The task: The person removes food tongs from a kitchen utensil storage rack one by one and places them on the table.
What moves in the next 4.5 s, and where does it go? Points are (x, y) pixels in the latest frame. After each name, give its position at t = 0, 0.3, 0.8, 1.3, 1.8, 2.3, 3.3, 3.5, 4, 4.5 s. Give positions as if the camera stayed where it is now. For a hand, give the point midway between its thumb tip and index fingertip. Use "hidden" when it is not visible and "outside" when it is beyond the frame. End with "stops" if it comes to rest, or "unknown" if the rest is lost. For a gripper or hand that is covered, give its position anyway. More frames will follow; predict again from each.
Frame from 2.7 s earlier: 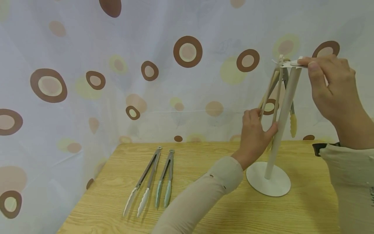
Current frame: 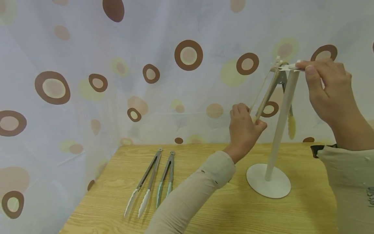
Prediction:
slim beige tongs: (258, 104) (256, 101) (248, 101) (239, 104) (220, 110) (203, 121) (192, 140) (191, 146) (189, 157) (187, 164)
left hand: (255, 117) (250, 116) (245, 113) (238, 114) (222, 118) (208, 125) (198, 142) (194, 144) (197, 157) (197, 163)

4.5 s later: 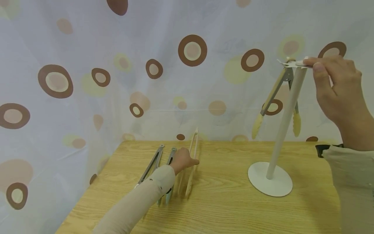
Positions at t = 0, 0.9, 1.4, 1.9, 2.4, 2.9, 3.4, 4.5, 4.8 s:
slim beige tongs: (189, 161) (187, 169) (186, 170) (186, 170) (187, 171) (186, 164) stops
left hand: (199, 161) (196, 167) (196, 169) (196, 169) (198, 165) (216, 149) (241, 126) (273, 104) (273, 105)

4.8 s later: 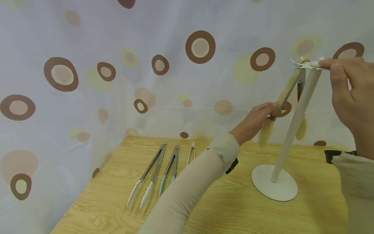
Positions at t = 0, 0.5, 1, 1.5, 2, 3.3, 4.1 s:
yellow-tipped steel tongs: (290, 102) (290, 108) (290, 107) (291, 108) (291, 108) (285, 102) (263, 105)
left hand: (282, 107) (284, 111) (281, 113) (284, 112) (284, 112) (280, 106) (264, 105)

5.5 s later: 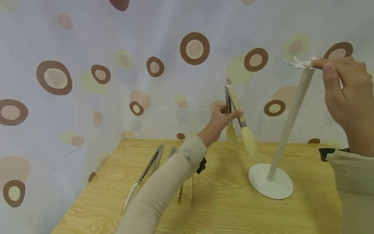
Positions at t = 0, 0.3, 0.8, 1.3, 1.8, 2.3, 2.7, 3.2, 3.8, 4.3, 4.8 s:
yellow-tipped steel tongs: (235, 117) (231, 119) (224, 131) (220, 140) (219, 150) (217, 160) (217, 167) (218, 170) stops
left hand: (241, 111) (237, 114) (229, 122) (223, 129) (222, 138) (223, 147) (225, 152) (226, 155) (227, 157) stops

